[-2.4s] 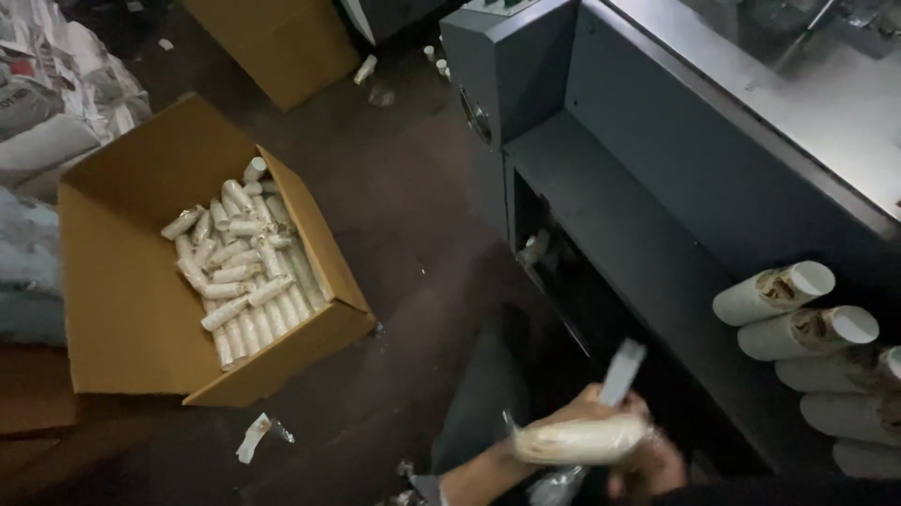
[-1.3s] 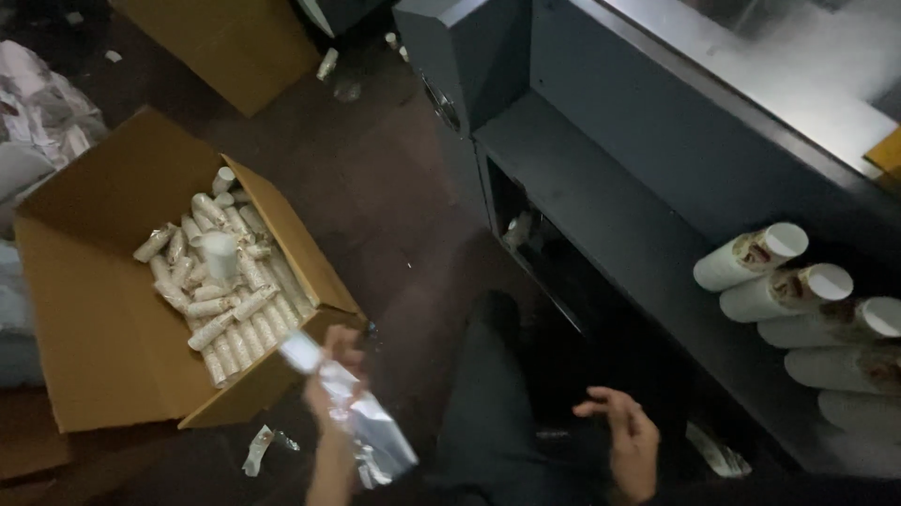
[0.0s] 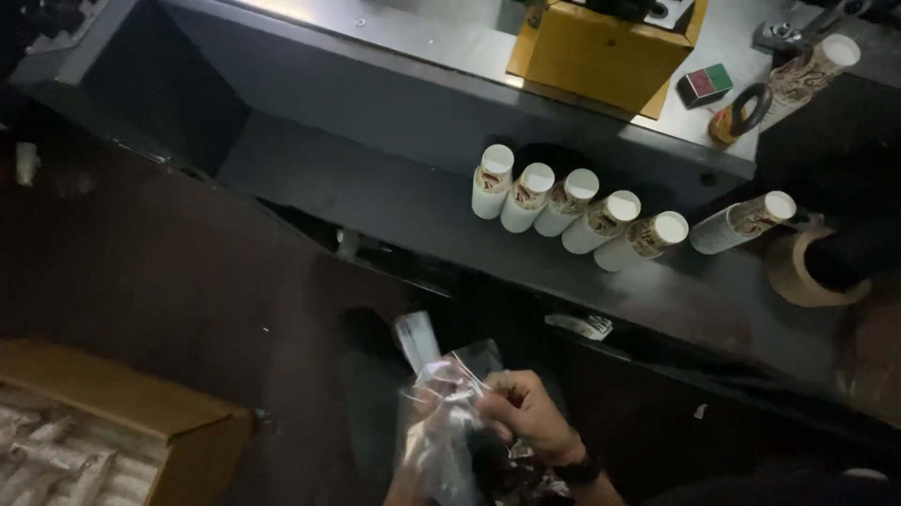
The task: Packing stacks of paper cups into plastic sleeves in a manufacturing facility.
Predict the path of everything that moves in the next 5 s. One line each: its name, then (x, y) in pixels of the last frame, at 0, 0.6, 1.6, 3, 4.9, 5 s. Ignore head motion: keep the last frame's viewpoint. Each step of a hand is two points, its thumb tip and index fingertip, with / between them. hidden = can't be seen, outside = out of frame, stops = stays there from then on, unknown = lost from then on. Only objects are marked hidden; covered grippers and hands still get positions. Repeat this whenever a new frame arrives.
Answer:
bundle of clear plastic sleeves: (425, 377) (309, 367) (457, 360) (636, 339) hidden (237, 450)
clear plastic sleeve: (458, 401) (452, 368) (476, 381) (682, 311) hidden hidden
left hand: (446, 371)/(457, 373) (359, 372)/(358, 337) (470, 358)/(489, 349) (639, 269)/(648, 273) unknown
right hand: (490, 405)/(496, 421) (500, 371)/(502, 362) unknown

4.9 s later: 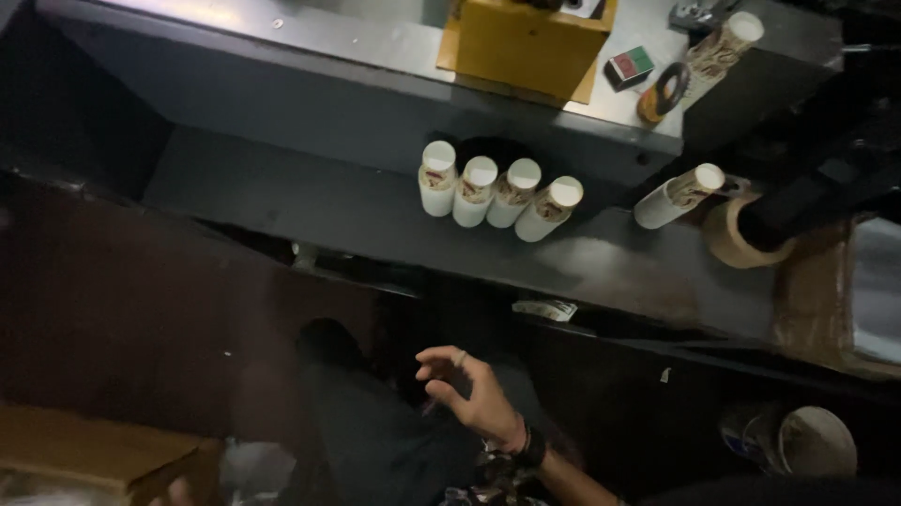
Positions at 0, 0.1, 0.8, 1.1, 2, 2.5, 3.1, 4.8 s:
bundle of clear plastic sleeves: hidden (193, 488) (409, 370) (417, 384) (404, 408) (428, 399) (474, 306) hidden
clear plastic sleeve: hidden hidden (450, 372) (455, 369) (438, 397) (442, 451) (549, 300) hidden
right hand: (421, 392)/(416, 360) (407, 401)/(400, 372) (459, 358)/(454, 350) (459, 365)/(456, 370) (444, 371)/(431, 351) (461, 396)/(459, 408) (551, 243)/(552, 235) (567, 316)/(561, 296)

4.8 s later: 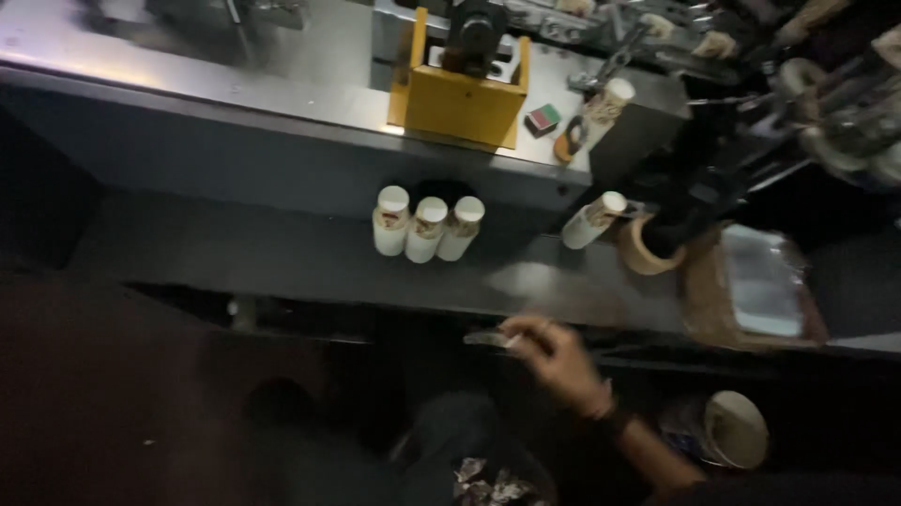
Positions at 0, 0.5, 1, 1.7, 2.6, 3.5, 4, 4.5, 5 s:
bundle of clear plastic sleeves: hidden hidden (266, 417) (211, 418) (431, 444) (445, 463) (442, 466) stops
long stack of paper cups: hidden outside (770, 208) (323, 475) (551, 296) (517, 210) (530, 202) (543, 274) (532, 253)
right hand: (515, 343)/(507, 327) outside outside outside/(369, 477) (447, 390)/(448, 363) (470, 268)/(495, 236) (484, 254)/(500, 228) (526, 291)/(556, 256) (505, 278)/(532, 237)

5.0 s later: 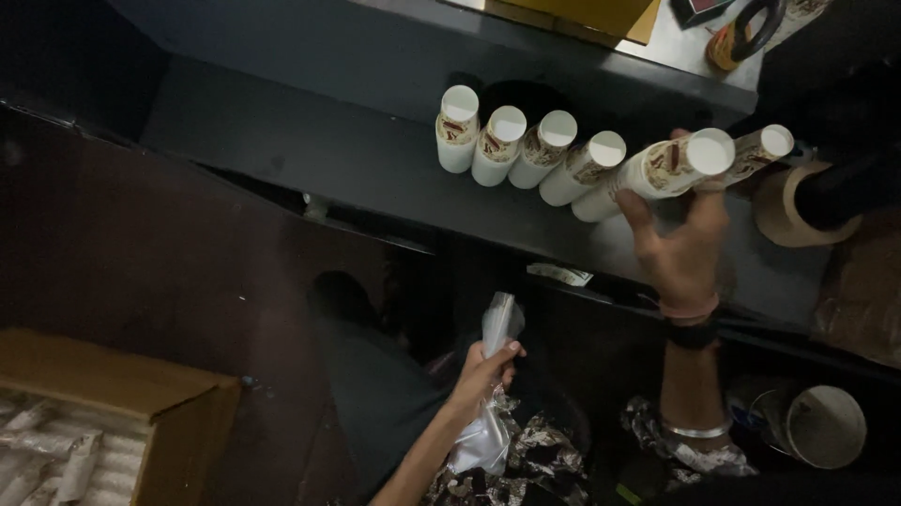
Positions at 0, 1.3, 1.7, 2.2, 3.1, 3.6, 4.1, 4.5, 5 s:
bundle of clear plastic sleeves: (490, 379) (489, 381) (490, 381) (491, 380) (491, 378) (461, 351) (464, 313) (453, 355) (444, 364)
long stack of paper cups: (669, 169) (727, 197) (704, 201) (735, 190) (743, 184) (724, 178) stops
short stack of paper cups: (746, 157) (665, 216) (646, 217) (653, 209) stops
left hand: (515, 342)/(519, 356) (514, 346)/(517, 357) (513, 343)/(517, 357) (514, 344)/(517, 356) (510, 343)/(518, 354) (475, 331)/(482, 333) (468, 334)/(468, 322) (466, 335)/(476, 326) (458, 358)/(460, 341)
right hand: (617, 197)/(674, 145) (670, 213)/(725, 181) (644, 223)/(696, 176) (685, 211)/(750, 164) (712, 204)/(772, 186) (552, 308)/(572, 282) (506, 289)/(506, 285) (490, 305)/(484, 302) (545, 266)/(537, 265)

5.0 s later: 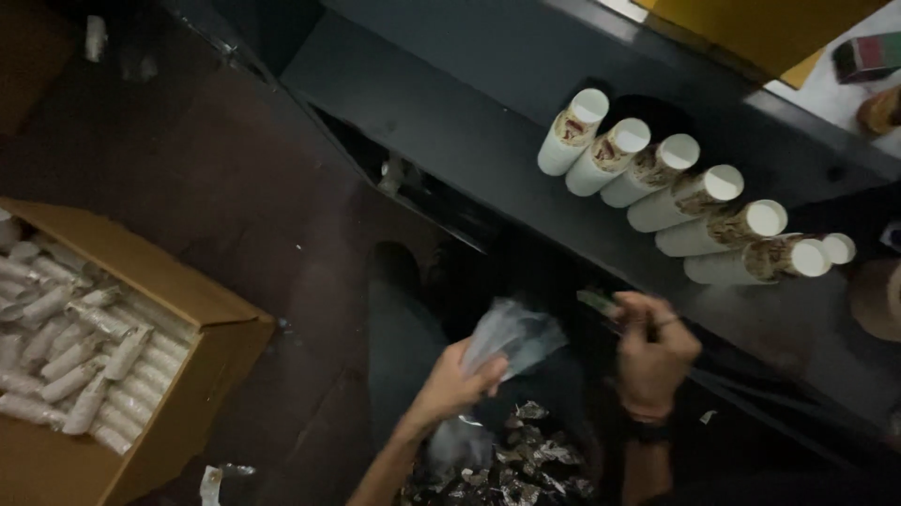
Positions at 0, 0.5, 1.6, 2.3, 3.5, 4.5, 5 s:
bundle of clear plastic sleeves: (490, 365) (498, 373) (521, 361) (545, 352) (646, 322) (461, 382) (252, 417)
short stack of paper cups: (757, 263) (757, 263) (757, 263) (757, 263) (757, 263) (486, 410) (135, 350)
clear plastic sleeve: hidden (578, 339) (470, 312) (514, 322) (710, 350) (488, 405) (131, 352)
left hand: (507, 364)/(509, 349) (520, 384)/(516, 360) (550, 358)/(549, 352) (568, 363)/(568, 347) (720, 335)/(712, 321) (488, 378)/(494, 371) (225, 394)/(238, 370)
right hand: (621, 297)/(612, 294) (659, 312)/(649, 308) (860, 304)/(885, 317) (632, 367)/(638, 349) (794, 329)/(797, 323) (549, 325)/(523, 330) (520, 320)/(513, 308)

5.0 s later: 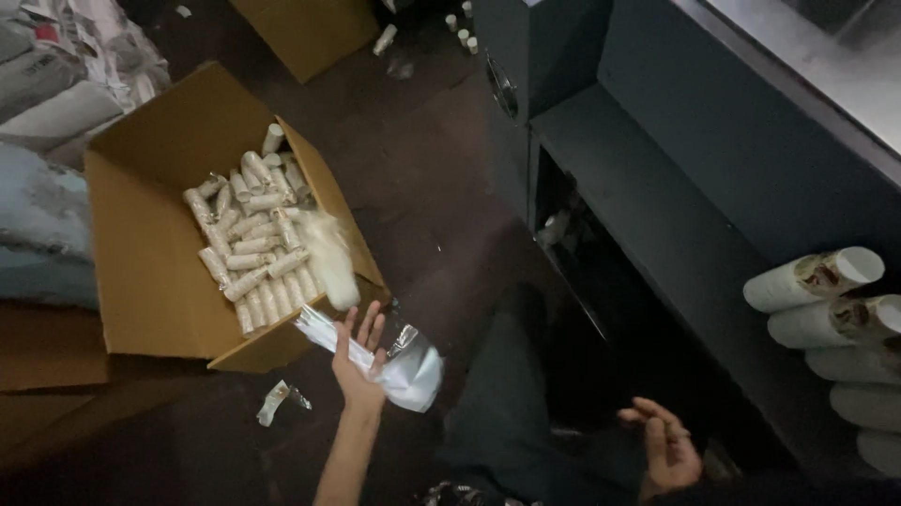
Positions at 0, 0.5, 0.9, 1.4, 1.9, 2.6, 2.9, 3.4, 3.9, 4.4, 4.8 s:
bundle of clear plastic sleeves: (373, 360) (580, 407) (598, 422) (592, 440) (593, 427) (829, 455) (656, 467) (651, 463) (583, 449) (533, 429) (472, 413)
short stack of paper cups: (880, 451) (880, 451) (880, 451) (880, 451) (880, 451) (880, 451) (715, 483) (723, 459) outside (547, 500) hidden
clear plastic sleeve: hidden (622, 408) (629, 442) (623, 443) (607, 480) outside (699, 496) (714, 452) outside (547, 500) hidden
left hand: (367, 329)/(383, 317) (599, 442)/(597, 404) (616, 444)/(613, 428) (629, 434)/(634, 444) (629, 464)/(620, 466) outside (711, 461)/(713, 468) (665, 430)/(691, 444) (605, 478)/(603, 471) (530, 432)/(525, 417) (493, 406)/(497, 411)
right hand: (646, 417)/(640, 401) (608, 418)/(612, 410) (637, 434)/(630, 434) (640, 437)/(635, 422) (659, 480)/(641, 492) outside (793, 500)/(816, 494) outside/(772, 482) outside (607, 457)/(606, 429) (588, 431)/(589, 402)

